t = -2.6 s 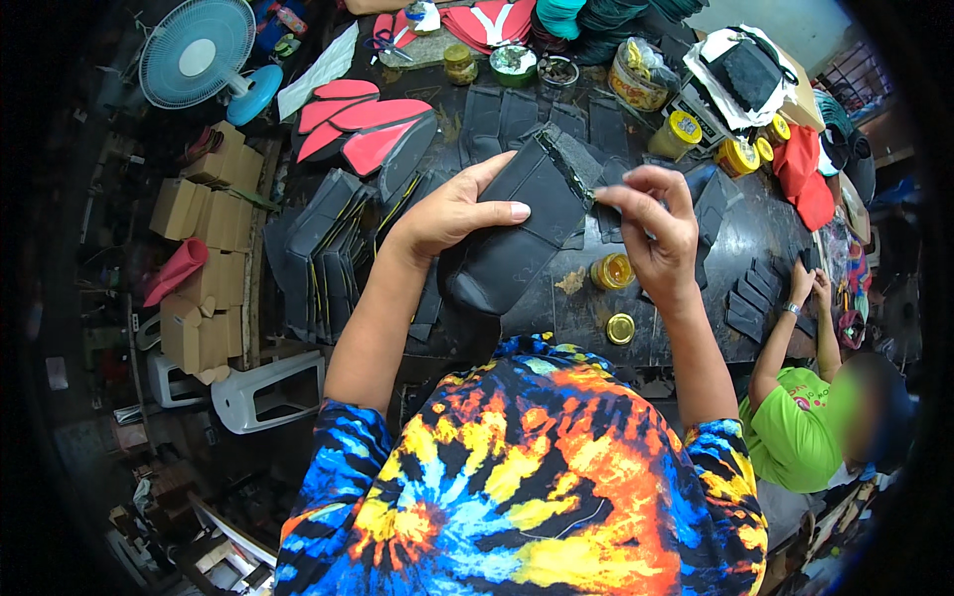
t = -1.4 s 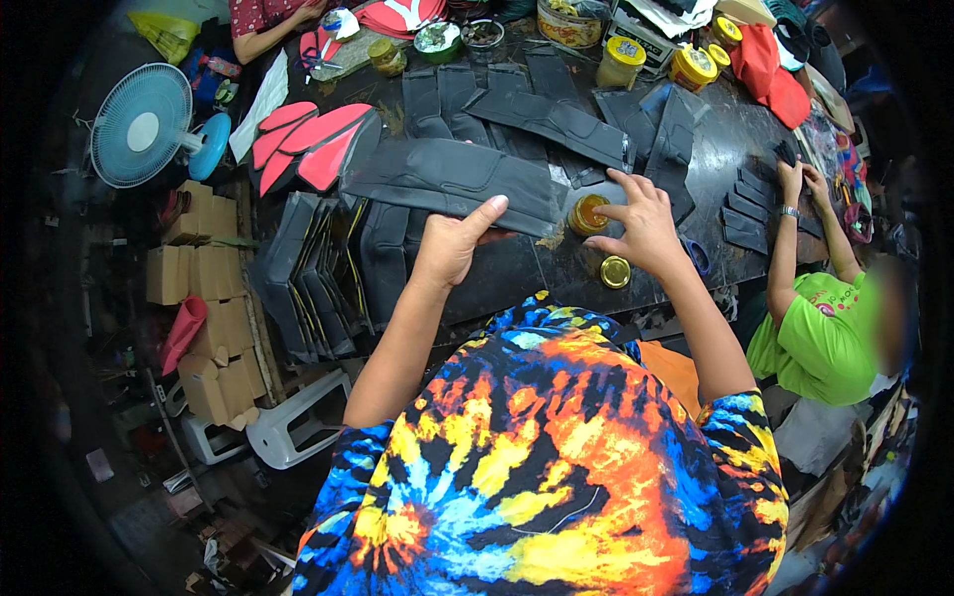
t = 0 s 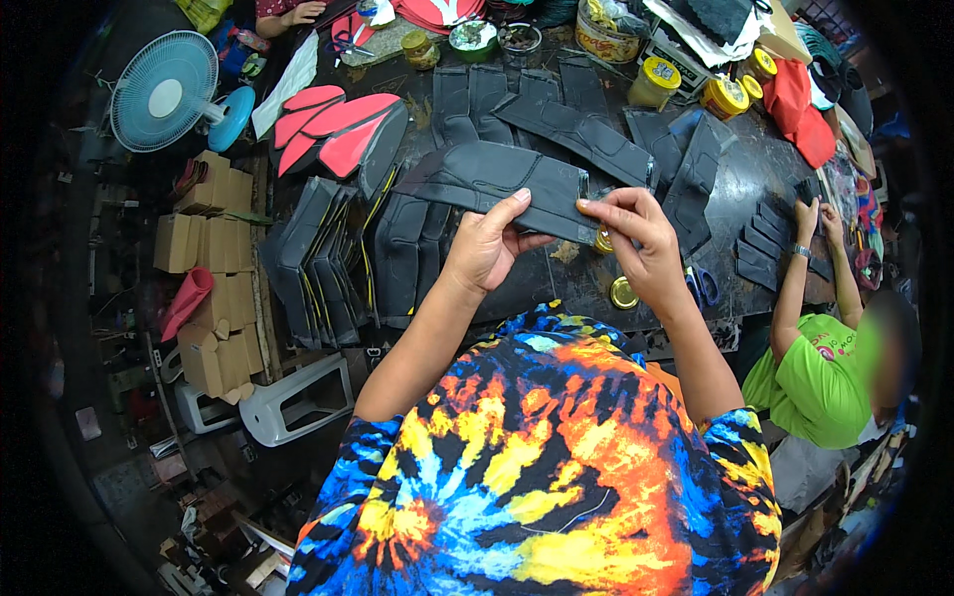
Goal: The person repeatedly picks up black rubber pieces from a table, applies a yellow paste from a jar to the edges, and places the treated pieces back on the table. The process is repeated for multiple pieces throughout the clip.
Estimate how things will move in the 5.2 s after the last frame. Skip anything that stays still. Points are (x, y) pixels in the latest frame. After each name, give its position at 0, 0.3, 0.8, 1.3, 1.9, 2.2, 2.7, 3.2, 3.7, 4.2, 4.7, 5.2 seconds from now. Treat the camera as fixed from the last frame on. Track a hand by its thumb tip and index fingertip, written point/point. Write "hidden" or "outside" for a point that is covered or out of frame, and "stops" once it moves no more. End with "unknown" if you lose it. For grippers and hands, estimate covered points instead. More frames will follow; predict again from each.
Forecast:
black rubber piece: (499, 186) (507, 170) (549, 115) stops
black rubber piece: (400, 246) (400, 246) (400, 246) (400, 246) (419, 203) (517, 189) (514, 219) (506, 198) (498, 192) (463, 127) (442, 154) (465, 175)
left hand: (521, 192)/(535, 183) (516, 183)/(533, 183) (529, 146)/(522, 102) (480, 136)/(467, 109) (439, 196)/(422, 181) (514, 199)/(502, 163) (549, 220)/(571, 187) (535, 208)/(563, 170) (534, 198)/(559, 163) (394, 90)/(390, 68) (499, 194)/(505, 190) (505, 202)/(515, 195)
right hand: (608, 227)/(583, 203) (616, 249)/(586, 233) (643, 204)/(640, 168) (647, 216)/(643, 181) (635, 236)/(641, 206) (615, 224)/(618, 188) (607, 182)/(563, 155) (625, 214)/(597, 206) (619, 204)/(580, 190) (550, 252)/(571, 163) (618, 246)/(628, 212) (623, 234)/(633, 214)

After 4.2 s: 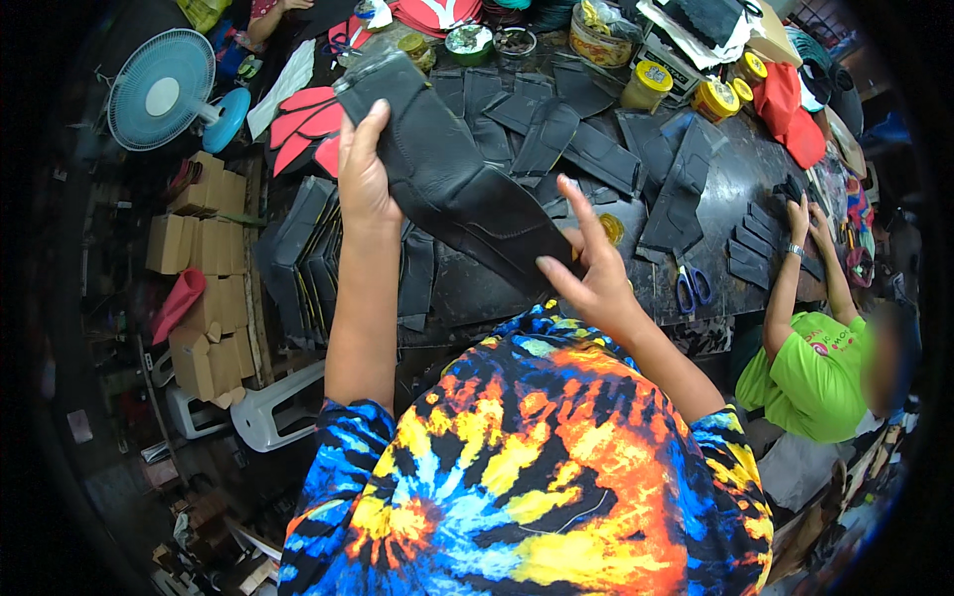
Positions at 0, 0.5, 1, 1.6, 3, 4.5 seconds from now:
black rubber piece: (455, 182) (426, 183) (455, 201) (482, 197) (490, 191) (670, 170)
left hand: (384, 103)/(380, 79) (491, 208)/(497, 202) (497, 216)/(507, 208) (524, 217)/(539, 205) (530, 216)/(546, 208) (396, 245)/(384, 225)
right hand: (543, 268)/(565, 178) (610, 258)/(621, 223) (616, 245)/(626, 225) (604, 219)/(581, 191) (615, 241)/(590, 214) (697, 172)/(698, 125)

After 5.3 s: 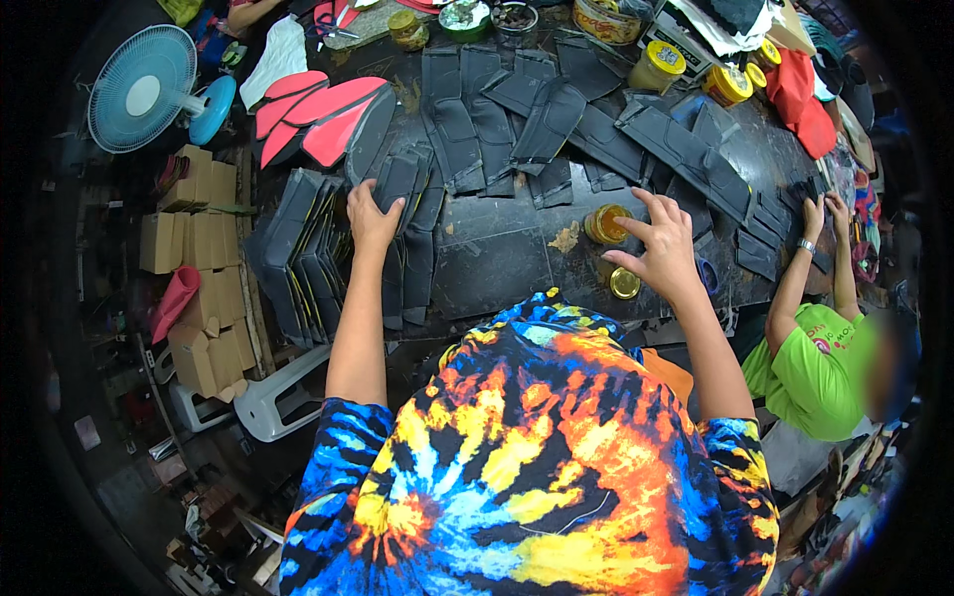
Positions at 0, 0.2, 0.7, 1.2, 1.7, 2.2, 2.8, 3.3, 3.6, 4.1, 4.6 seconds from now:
black rubber piece: (394, 201) (397, 202) (421, 228) (472, 265) (478, 262) (468, 240) (488, 181) (449, 181) (456, 179) (479, 180) (488, 173)
left hand: (401, 198)/(372, 179) (402, 203)/(374, 184) (443, 208)/(451, 183) (500, 254)/(529, 198) (500, 260)/(535, 202) (481, 222)/(503, 170) (547, 236)/(535, 162) (496, 207)/(475, 158) (498, 202)/(478, 156) (522, 199)/(507, 153) (519, 181)/(508, 139)
right hand: (613, 257)/(623, 222) (606, 253)/(615, 223) (635, 251)/(642, 232) (579, 199)/(542, 179) (578, 201)/(540, 180) (607, 250)/(569, 237) (568, 224)/(578, 145) (593, 244)/(602, 209) (602, 249)/(606, 216) (621, 233)/(634, 212) (606, 216)/(589, 188)

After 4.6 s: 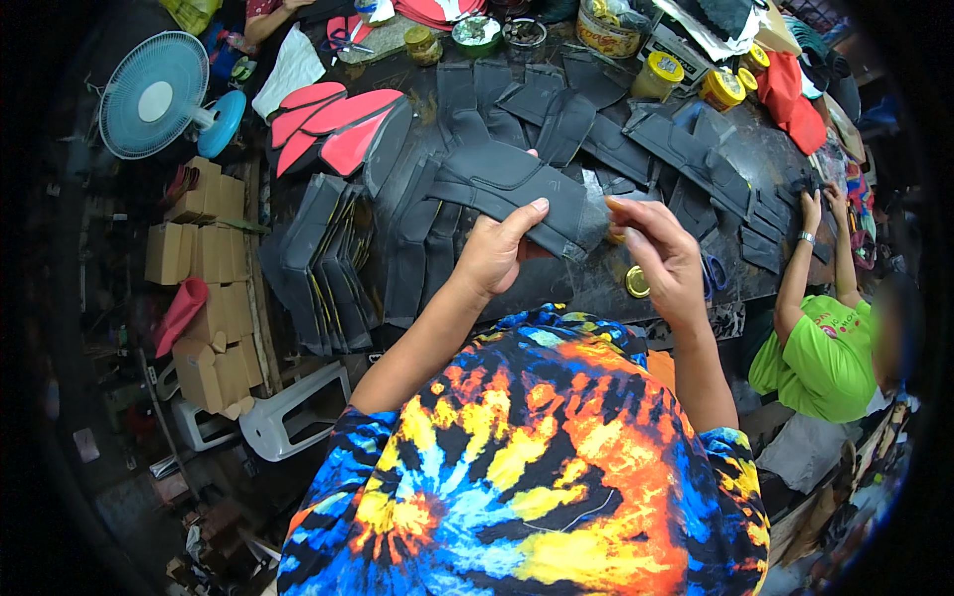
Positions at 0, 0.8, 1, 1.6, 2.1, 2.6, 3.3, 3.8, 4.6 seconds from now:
black rubber piece: (514, 194) (510, 188) (513, 185) (425, 136) (458, 117) (541, 112) (563, 74) (589, 109) (589, 109)
black rubber piece: (408, 238) (408, 238) (408, 238) (408, 238) (408, 238) (408, 238) (408, 238) (408, 238) (489, 212)
left hand: (542, 201)/(527, 157) (544, 199)/(539, 167) (542, 191)/(538, 159) (459, 172)/(436, 138) (481, 174)/(473, 139) (515, 143)/(520, 116) (563, 114)/(560, 89) (574, 177)/(566, 144) (496, 206)/(505, 191)
right hand: (628, 233)/(611, 206) (604, 255)/(580, 237) (604, 265)/(579, 254) (633, 238)/(628, 210) (609, 241)/(605, 203) (623, 254)/(624, 219) (617, 253)/(616, 217) (635, 259)/(637, 224) (631, 244)/(644, 219)

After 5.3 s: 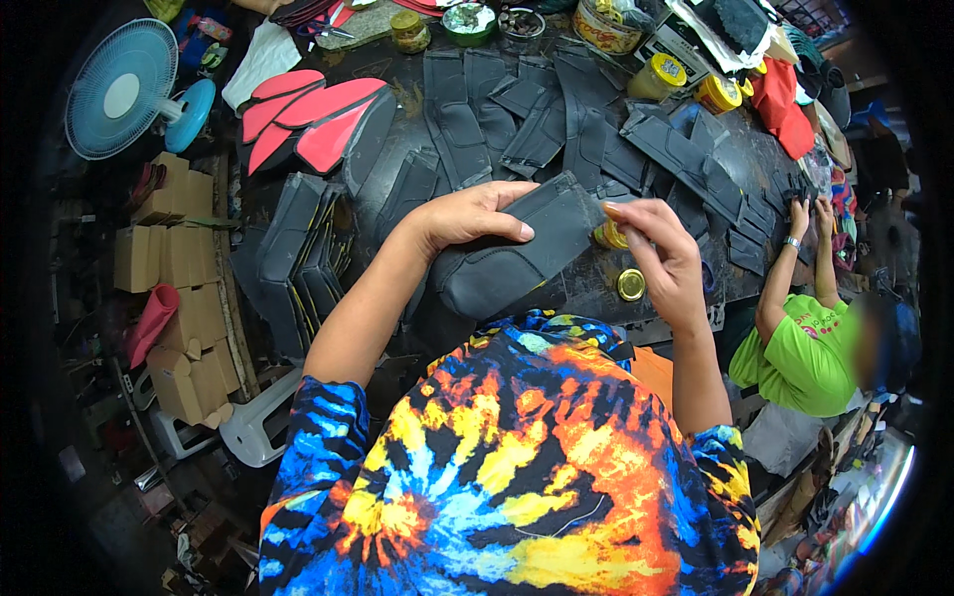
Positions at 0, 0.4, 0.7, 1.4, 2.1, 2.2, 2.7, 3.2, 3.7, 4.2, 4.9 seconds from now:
black rubber piece: (514, 256) (506, 263) (505, 260) (429, 133) (460, 168) (460, 168) (455, 163) (453, 172) (456, 179) (457, 179) (411, 137)
left hand: (533, 238)/(560, 208) (528, 242)/(560, 212) (525, 241)/(559, 209) (440, 153)/(445, 101) (504, 186)/(522, 171) (505, 185)/(523, 171) (482, 170)/(500, 161) (491, 189)/(497, 182) (494, 190)/(504, 188) (495, 188)/(512, 190) (417, 197)/(392, 159)
right hand: (629, 232)/(611, 209) (593, 211)/(561, 181) (599, 235)/(572, 215) (559, 214)/(599, 127) (575, 221)/(573, 176) (576, 221)/(574, 175) (620, 245)/(620, 216) (609, 253)/(621, 231) (625, 257)/(631, 243) (583, 251)/(552, 230) (599, 252)/(590, 223)

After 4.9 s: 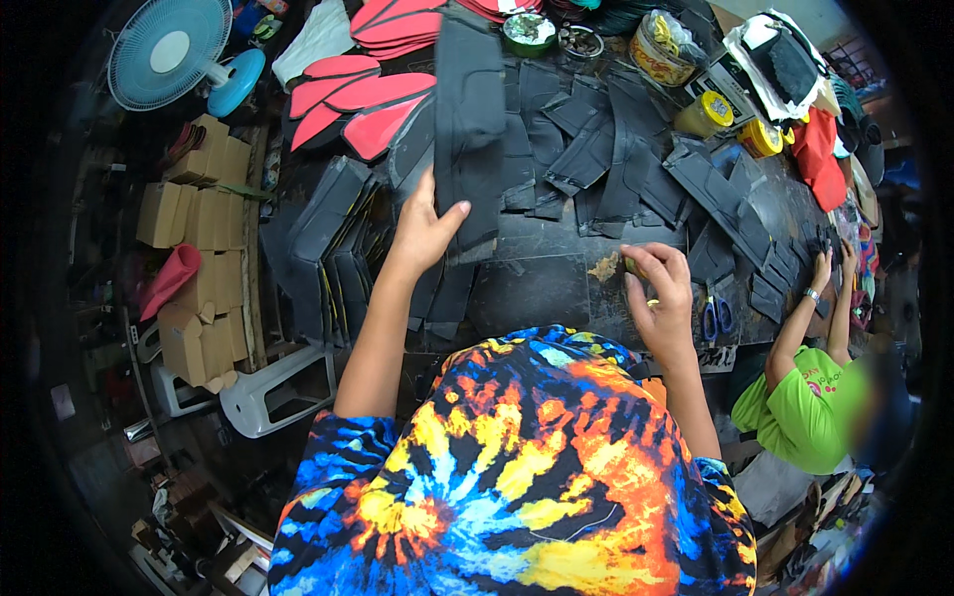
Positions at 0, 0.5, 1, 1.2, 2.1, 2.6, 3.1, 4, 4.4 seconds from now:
black rubber piece: (470, 137) (523, 128) (467, 147) (459, 135) (471, 128) (471, 128) (471, 128) (471, 128) hidden
black rubber piece: (426, 283) (426, 283) (426, 283) (426, 283) (488, 232) (582, 265) (531, 273) (565, 283) (534, 167)
black rubber piece: (453, 291) (453, 291) (453, 291) (453, 291) (489, 250) (556, 261) (521, 281) (452, 320) (452, 320)
left hand: (464, 197)/(444, 155) (516, 155)/(496, 117) (449, 168)/(441, 137) (428, 159)/(416, 129) (464, 270)/(443, 214) (512, 301)/(508, 235) (535, 275)/(538, 260) (566, 266)/(584, 254) (514, 99)/(515, 75)
right hand: (635, 277)/(631, 248) (639, 286)/(641, 255) (636, 283)/(636, 253) (636, 283)/(634, 254) (657, 289)/(670, 261) (639, 281)/(656, 256) (658, 296)/(670, 282) (619, 276)/(599, 261) (579, 289)/(628, 191)

